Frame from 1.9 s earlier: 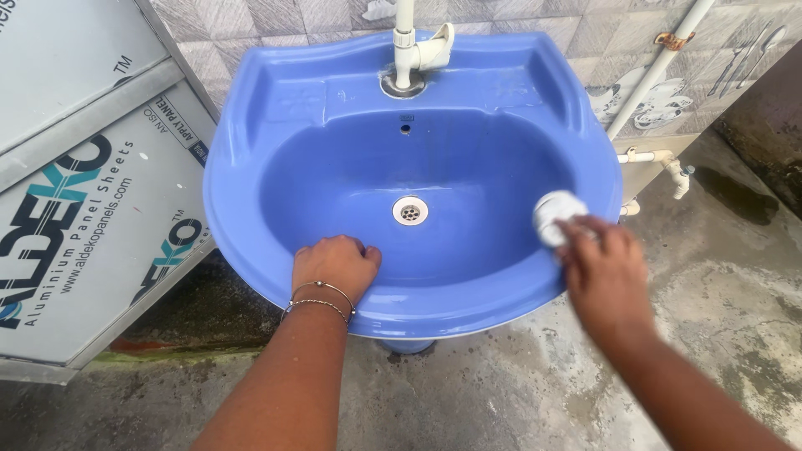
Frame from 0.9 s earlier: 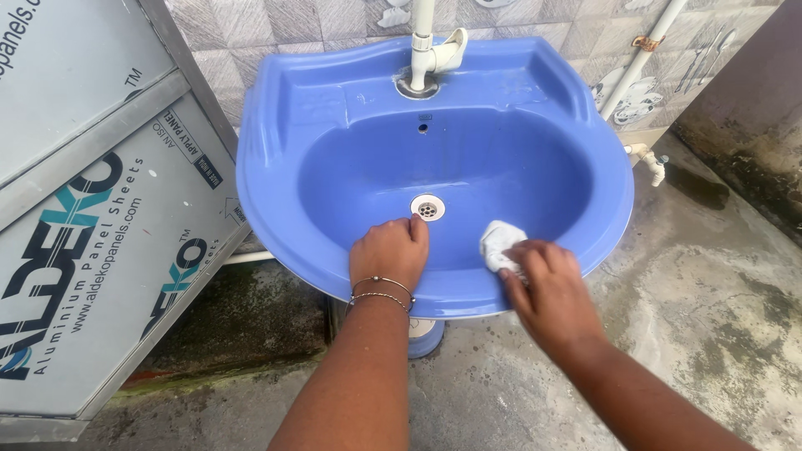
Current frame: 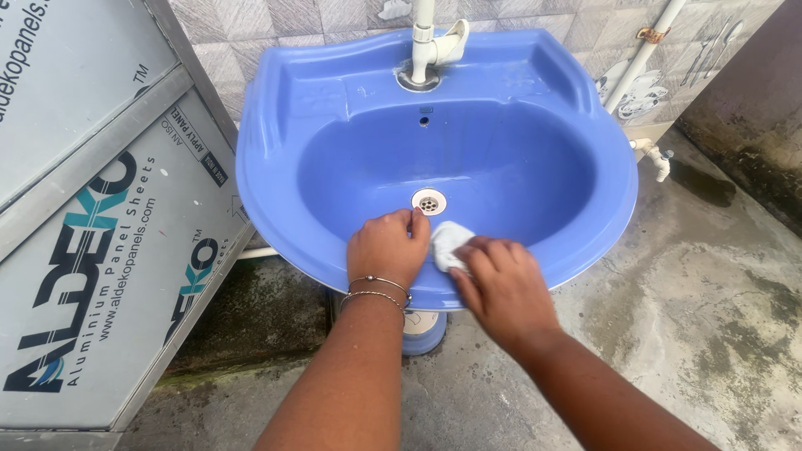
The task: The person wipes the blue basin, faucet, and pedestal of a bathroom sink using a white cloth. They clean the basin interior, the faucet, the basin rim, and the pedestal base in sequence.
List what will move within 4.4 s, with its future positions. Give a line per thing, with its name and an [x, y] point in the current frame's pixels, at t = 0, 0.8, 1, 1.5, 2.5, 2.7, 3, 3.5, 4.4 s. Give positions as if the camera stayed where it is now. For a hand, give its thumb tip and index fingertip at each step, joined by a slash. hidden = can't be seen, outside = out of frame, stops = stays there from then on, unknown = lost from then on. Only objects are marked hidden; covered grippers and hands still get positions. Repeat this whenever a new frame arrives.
white patterned cloth: [450, 246] [490, 251] [588, 201] [603, 180] [646, 143] [633, 184] [624, 153] [630, 162] [606, 198]
left hand: [418, 212]/[414, 232] [427, 217]/[414, 229] [428, 218]/[416, 230] [529, 220]/[509, 238] [584, 221]/[560, 249] [583, 221]/[558, 249] [582, 221]/[559, 249] [580, 219]/[557, 248] [584, 212]/[564, 244]
right hand: [455, 272]/[465, 254] [497, 292]/[492, 261] [589, 229]/[585, 210] [599, 205]/[599, 185] [635, 166]/[645, 140] [613, 219]/[628, 188] [621, 174]/[625, 148] [621, 191]/[627, 166] [610, 237]/[603, 208]

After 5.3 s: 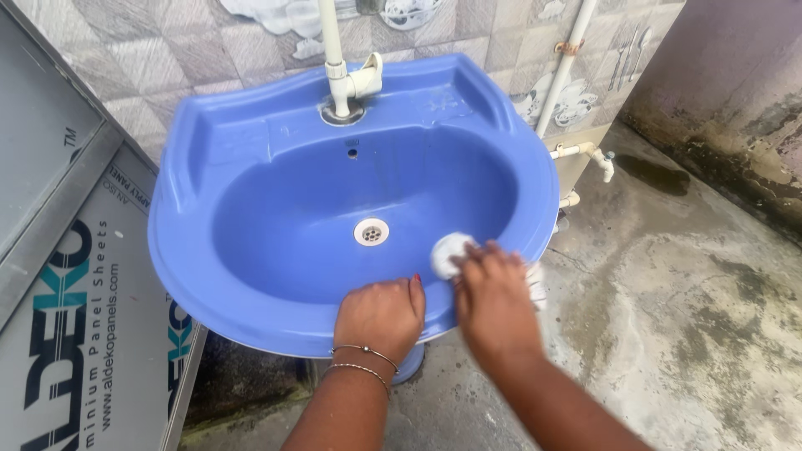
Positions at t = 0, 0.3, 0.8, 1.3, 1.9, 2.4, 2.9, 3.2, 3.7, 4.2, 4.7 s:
white patterned cloth: [452, 256] [457, 254] [467, 247] [462, 265] [479, 299] [425, 342] [407, 353] [481, 319] [447, 328] [407, 351] [445, 324]
left hand: [417, 278]/[405, 307] [416, 280]/[405, 303] [418, 280]/[407, 306] [415, 289]/[404, 314] [404, 306]/[402, 286] [404, 318]/[392, 305] [393, 346]/[387, 325] [391, 336]/[384, 321] [391, 342]/[376, 333] [393, 342]/[382, 325] [393, 339]/[383, 322]
right hand: [455, 275]/[455, 258] [466, 268]/[464, 247] [472, 258]/[480, 244] [467, 270]/[471, 261] [484, 301]/[486, 286] [437, 351]/[441, 327] [396, 375]/[404, 353] [486, 318]/[493, 305] [459, 329]/[461, 309] [415, 369]/[424, 342] [454, 339]/[458, 318]

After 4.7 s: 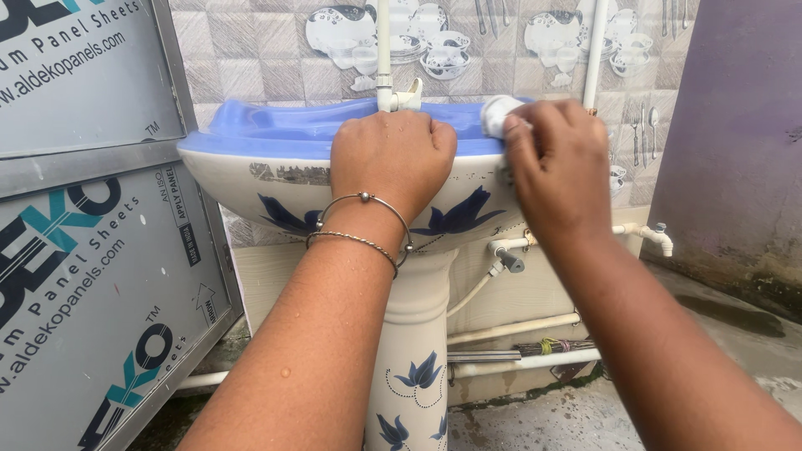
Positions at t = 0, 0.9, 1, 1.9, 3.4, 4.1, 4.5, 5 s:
white patterned cloth: [499, 119] [572, 110] [571, 115] [595, 131] [594, 135] [607, 147] [612, 127] [522, 83]
left hand: [434, 118]/[421, 146] [561, 137]/[541, 149] [556, 136]/[534, 151] [586, 127]/[580, 117] [618, 135]/[582, 122] [633, 107]/[552, 97] [683, 89]/[597, 17] [504, 16]/outside
right hand: [512, 120]/[515, 128] [580, 130]/[577, 118] [585, 136]/[586, 122] [615, 101]/[609, 103] [607, 111]/[598, 119] [617, 129]/[613, 120] [663, 50]/[608, 62] [551, 49]/[520, 85]

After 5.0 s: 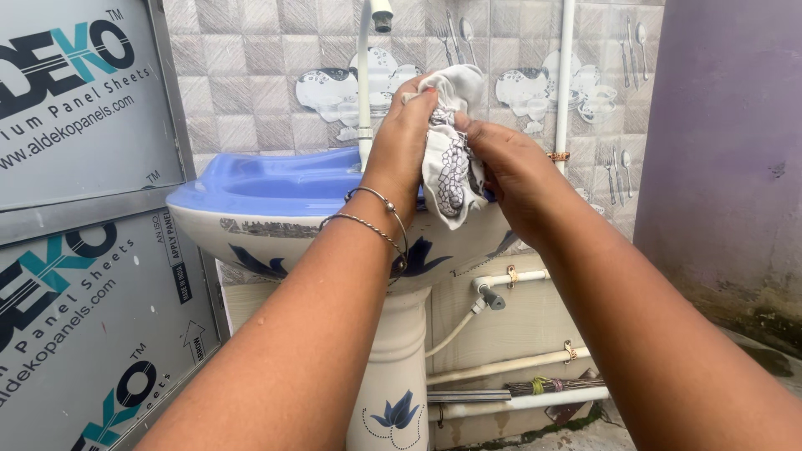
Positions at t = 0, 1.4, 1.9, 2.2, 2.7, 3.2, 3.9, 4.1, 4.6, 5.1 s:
white patterned cloth: [449, 144] [304, 205] [246, 206] [191, 190] [188, 196] [279, 237] [396, 250] [507, 242] [476, 269] [473, 128]
left hand: [428, 95]/[438, 77] [295, 175]/[282, 143] [235, 175]/[238, 159] [175, 173]/[178, 158] [162, 188]/[169, 166] [374, 213]/[362, 168] [351, 166]/[364, 155] [351, 190]/[349, 205] [354, 190]/[352, 214] [352, 192]/[348, 213]
right hand: [461, 120]/[449, 145] [380, 180]/[396, 205] [383, 176]/[384, 191] [383, 175]/[382, 191] [381, 174]/[382, 192] [388, 174]/[392, 170] [415, 231]/[419, 190] [454, 213]/[469, 184] [465, 192]/[470, 187] [514, 41]/[519, 45]

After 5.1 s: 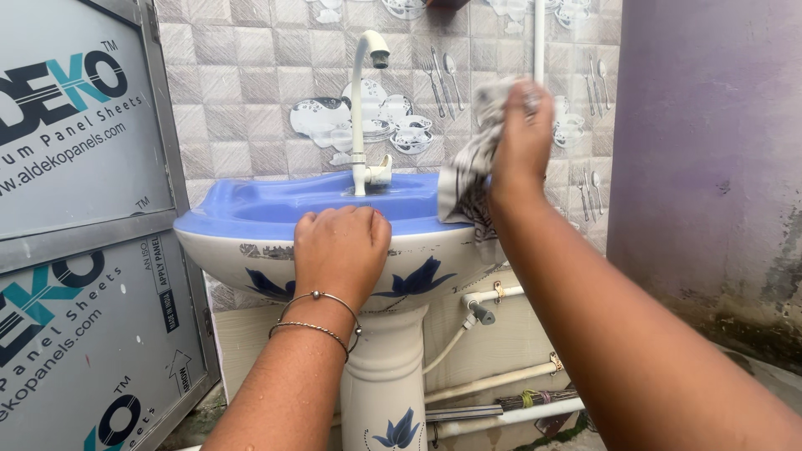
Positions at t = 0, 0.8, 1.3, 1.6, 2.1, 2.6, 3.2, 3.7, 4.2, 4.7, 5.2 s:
white patterned cloth: [479, 157] [465, 147] [427, 232] [473, 191] [503, 199] [449, 223] [419, 228] [489, 211] [496, 208] [498, 209] [484, 228]
left hand: [376, 215]/[369, 235] [375, 216]/[370, 235] [377, 212]/[371, 233] [377, 212]/[371, 233] [374, 212]/[369, 236] [381, 211]/[373, 230] [378, 213]/[372, 232] [379, 210]/[372, 232] [380, 212]/[373, 233] [363, 214]/[368, 223] [355, 235]/[356, 238]
right hand: [516, 84]/[516, 86] [475, 98]/[521, 73] [437, 255]/[442, 206] [473, 206]/[475, 176] [492, 201]/[497, 194] [446, 250]/[434, 220] [428, 257]/[407, 222] [484, 222]/[480, 208] [492, 219]/[486, 207] [497, 219]/[494, 206] [480, 230]/[478, 229]

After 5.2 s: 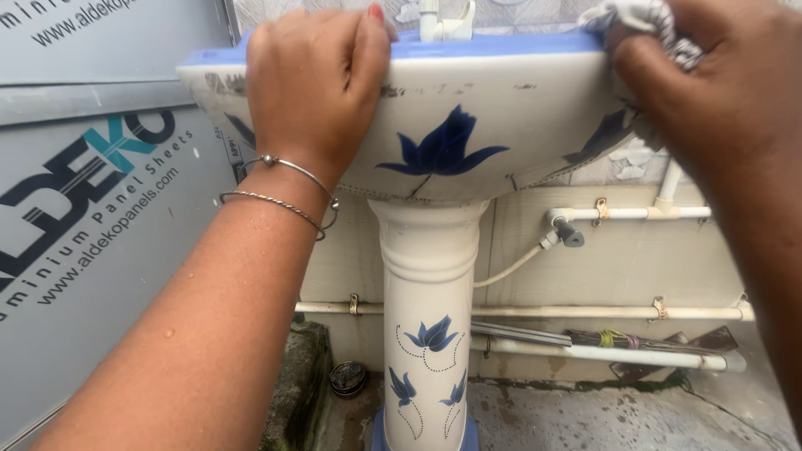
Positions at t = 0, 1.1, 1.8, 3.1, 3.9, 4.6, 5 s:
white patterned cloth: [645, 28] [410, 268] hidden [397, 255] [399, 265] [431, 314] [443, 286]
left hand: [373, 20]/[384, 44] [426, 330]/[410, 296] [421, 344]/[418, 318] [386, 319]/[391, 310] [385, 292]/[405, 292] [406, 292]/[397, 278] [429, 304]/[395, 279]
right hand: [635, 29]/[628, 37] [429, 290]/[411, 270] [411, 289]/[395, 270] [405, 257]/[402, 242] [414, 270]/[404, 255] [437, 337]/[411, 317] [469, 296]/[452, 268]

